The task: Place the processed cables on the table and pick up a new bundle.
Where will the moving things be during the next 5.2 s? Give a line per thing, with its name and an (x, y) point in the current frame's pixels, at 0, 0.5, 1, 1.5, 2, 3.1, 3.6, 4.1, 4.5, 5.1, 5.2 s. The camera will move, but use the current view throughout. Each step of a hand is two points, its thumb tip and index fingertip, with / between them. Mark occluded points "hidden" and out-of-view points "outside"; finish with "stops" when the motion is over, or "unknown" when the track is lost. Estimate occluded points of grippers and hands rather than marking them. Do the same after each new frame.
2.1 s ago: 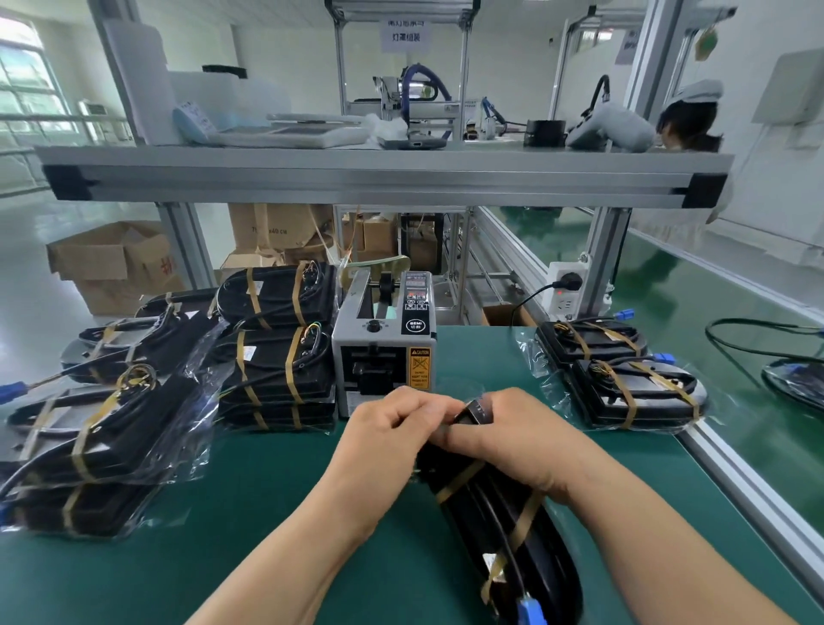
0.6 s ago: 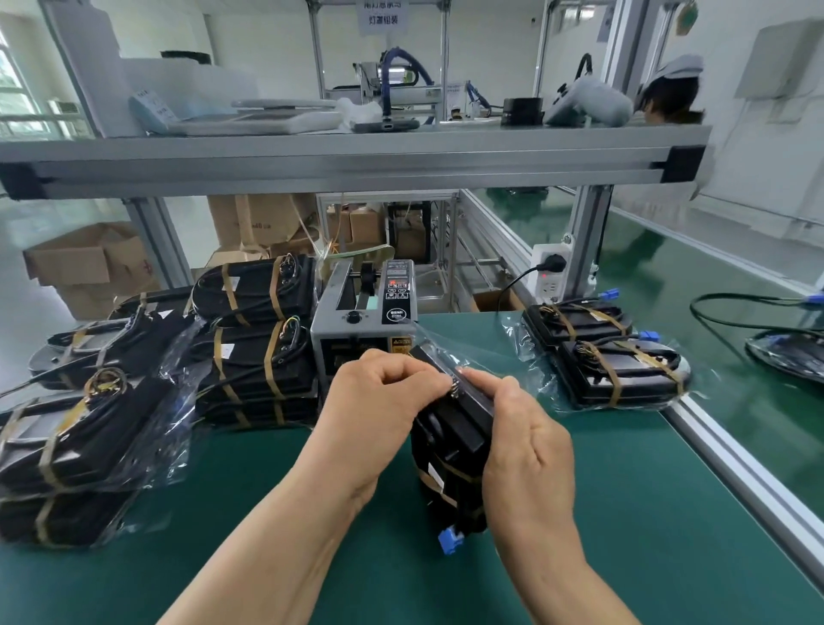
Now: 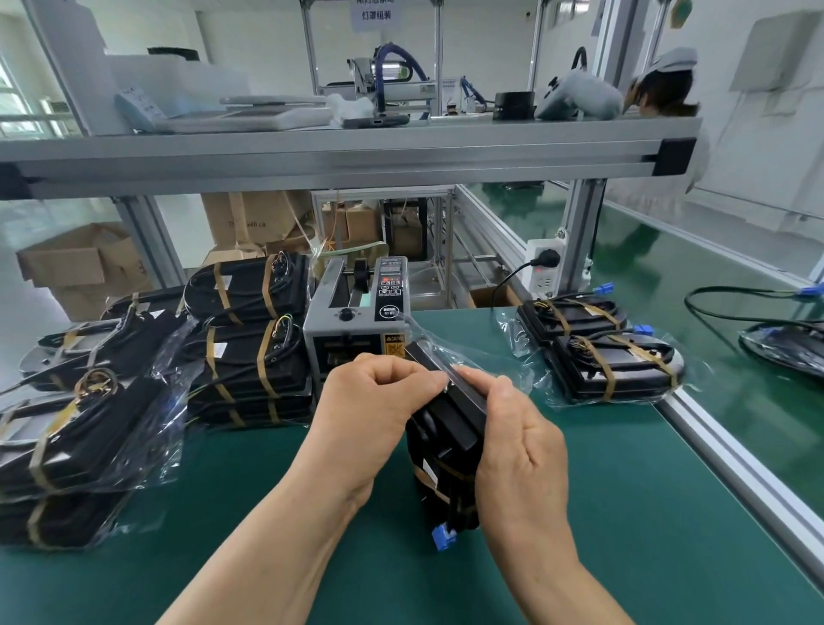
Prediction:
black banded lamp unit with cable and plastic film: (445, 448) (445, 449) (447, 448) (432, 421) (412, 474) (411, 468) (409, 471) (410, 474) (407, 489) stops
left hand: (450, 371)/(439, 381) (443, 378)/(423, 377) (457, 396)/(422, 372) (448, 396)/(432, 345) (418, 488)/(413, 394) (332, 366)/(342, 373) (352, 350)/(351, 358) (376, 382)/(364, 391) (417, 441)/(409, 455) stops
right hand: (506, 380)/(452, 367) (502, 385)/(447, 370) (510, 386)/(455, 370) (494, 404)/(456, 368) (412, 504)/(421, 421) (489, 443)/(444, 409) (488, 440)/(436, 412) (477, 438)/(432, 412) (453, 444)/(414, 418) (452, 445)/(414, 420) (445, 442)/(410, 420)

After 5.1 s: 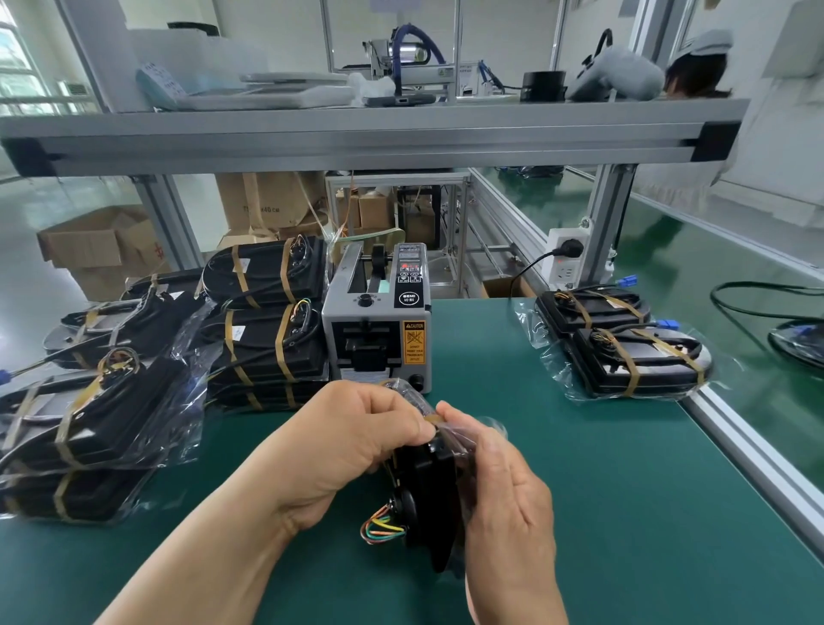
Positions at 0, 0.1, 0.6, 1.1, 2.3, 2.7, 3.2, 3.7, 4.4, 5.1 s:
black banded lamp unit with cable and plastic film: (429, 479) (429, 479) (425, 485) (426, 493) (441, 470) (452, 469) (450, 473) (432, 478) (408, 475) (400, 469)
left hand: (437, 429)/(427, 444) (438, 432)/(429, 445) (432, 439)/(416, 453) (431, 423)/(427, 421) (471, 499)/(438, 452) (359, 354)/(365, 361) (366, 344)/(364, 345) (429, 378)/(428, 388) (423, 385)/(416, 389) (427, 386)/(420, 392)
right hand: (478, 435)/(437, 408) (470, 432)/(433, 409) (466, 437)/(428, 411) (466, 438)/(426, 412) (416, 366)/(433, 378) (456, 372)/(464, 392) (456, 378)/(467, 395) (438, 381)/(455, 400) (433, 385)/(448, 407) (436, 388)/(448, 403)

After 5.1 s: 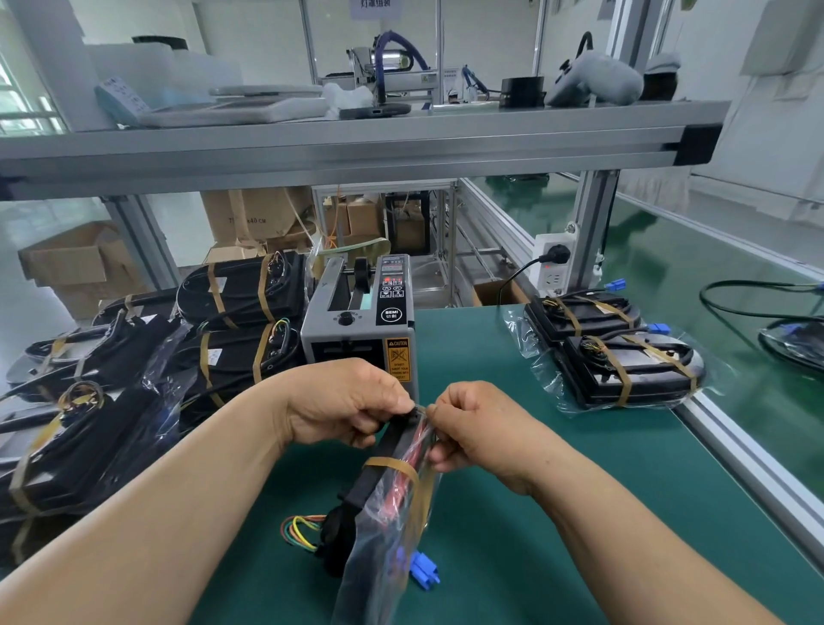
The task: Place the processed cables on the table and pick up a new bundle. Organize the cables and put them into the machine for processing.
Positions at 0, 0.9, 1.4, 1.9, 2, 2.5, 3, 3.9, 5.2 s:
black banded lamp unit with cable and plastic film: (384, 500) (376, 506) (376, 508) (377, 515) (387, 523) (425, 551) (40, 419) (142, 284) hidden
left hand: (411, 408)/(402, 417) (413, 416)/(395, 416) (419, 405)/(405, 411) (393, 427)/(397, 411) (403, 427)/(405, 415) (367, 461)/(358, 445) (63, 318)/(126, 354) (114, 267)/(103, 263) (610, 354)/(555, 360)
right hand: (421, 409)/(433, 426) (413, 406)/(430, 425) (415, 409)/(427, 426) (408, 410)/(419, 428) (397, 398)/(423, 426) (426, 461)/(427, 472) (331, 274)/(298, 315) (239, 321)/(247, 286) (602, 373)/(614, 347)

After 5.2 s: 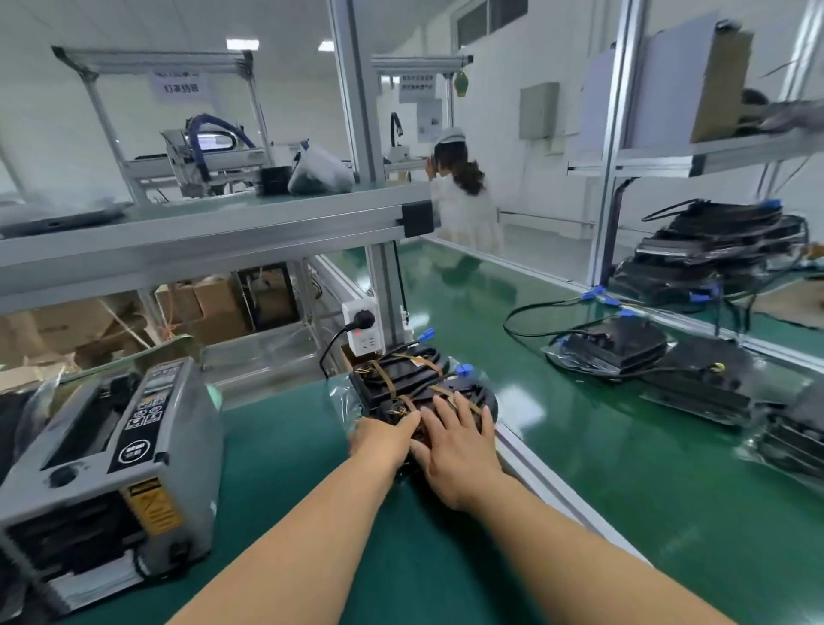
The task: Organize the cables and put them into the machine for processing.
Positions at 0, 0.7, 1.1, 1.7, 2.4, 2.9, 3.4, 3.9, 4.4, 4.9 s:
black banded lamp unit with cable and plastic film: (435, 415) (386, 467) (227, 602) outside outside outside outside outside outside outside
left hand: (416, 411)/(377, 428) (355, 467)/(339, 473) unknown
right hand: (410, 435)/(423, 401) (412, 434)/(439, 383) (223, 541)/(291, 465) outside/(48, 619) outside outside (167, 567)/(170, 532) (206, 525)/(178, 497) (209, 532)/(173, 503) (163, 548)/(100, 597)

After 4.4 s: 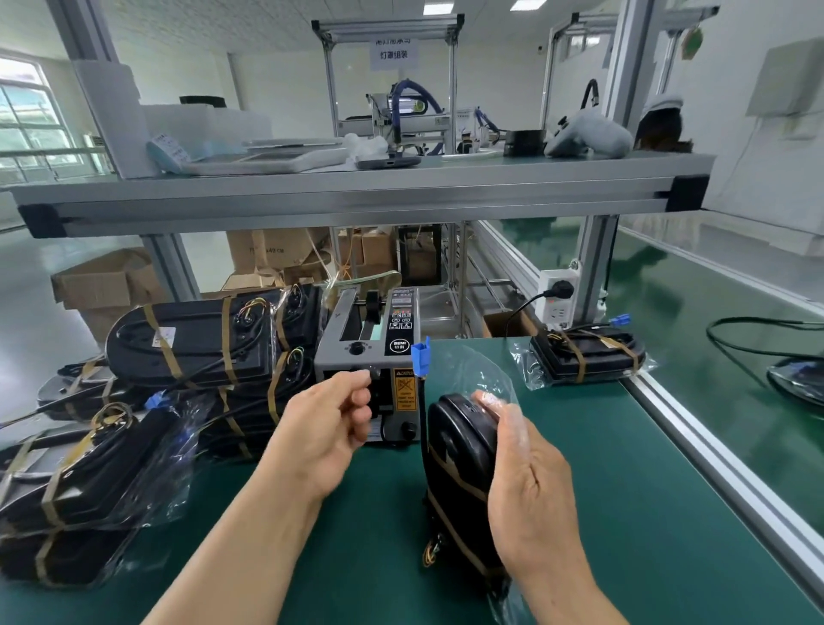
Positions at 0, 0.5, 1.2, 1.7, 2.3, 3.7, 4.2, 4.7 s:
black banded lamp unit with cable and plastic film: (466, 487) (452, 493) (448, 502) (447, 503) (443, 499) (452, 528) (464, 526) (475, 523)
left hand: (369, 376)/(366, 380) (457, 405)/(446, 414) (448, 415)/(435, 426) (443, 416)/(428, 423) (449, 410)/(428, 412) outside unknown
right hand: (519, 411)/(467, 386) (497, 409)/(444, 427) (486, 415)/(441, 417) (486, 419)/(445, 421) (484, 414)/(433, 411) (548, 535)/(489, 521) unknown

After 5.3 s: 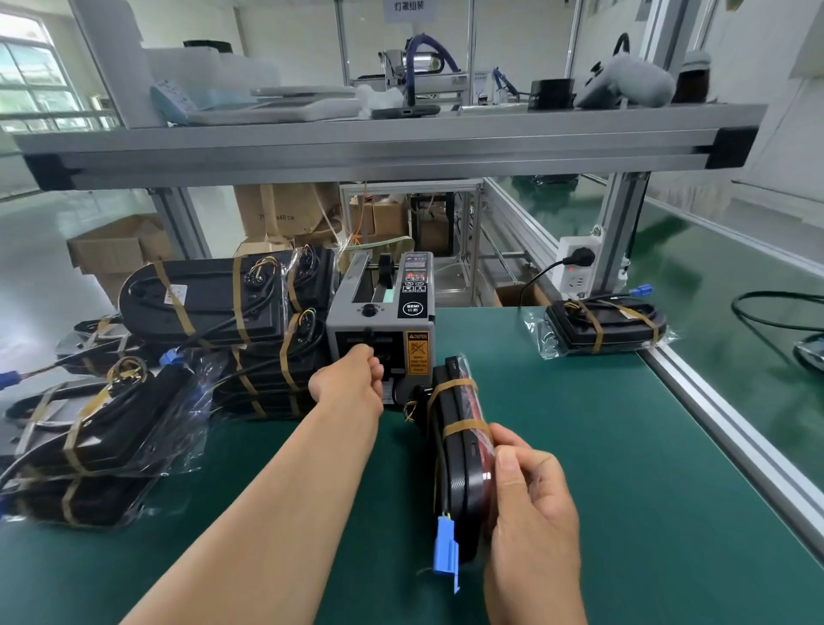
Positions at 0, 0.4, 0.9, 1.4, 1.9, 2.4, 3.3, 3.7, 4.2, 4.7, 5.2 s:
black banded lamp unit with cable and plastic film: (461, 454) (465, 456) (456, 465) (455, 466) (454, 469) (460, 460) (459, 485) stops
left hand: (369, 349)/(367, 354) (447, 423)/(444, 438) (465, 442)/(454, 455) (466, 439)/(447, 454) (478, 435)/(436, 436) (476, 475)/(447, 436) (369, 349)/(368, 354) (434, 365)/(426, 376) (443, 377)/(437, 385) (445, 379)/(436, 386) (444, 378)/(433, 379)
right hand: (497, 449)/(482, 452) (496, 443)/(486, 459) (487, 445)/(475, 458) (482, 443)/(474, 462) (484, 446)/(475, 462) (449, 374)/(469, 356) (422, 406)/(425, 397) (423, 408)/(429, 410) stops

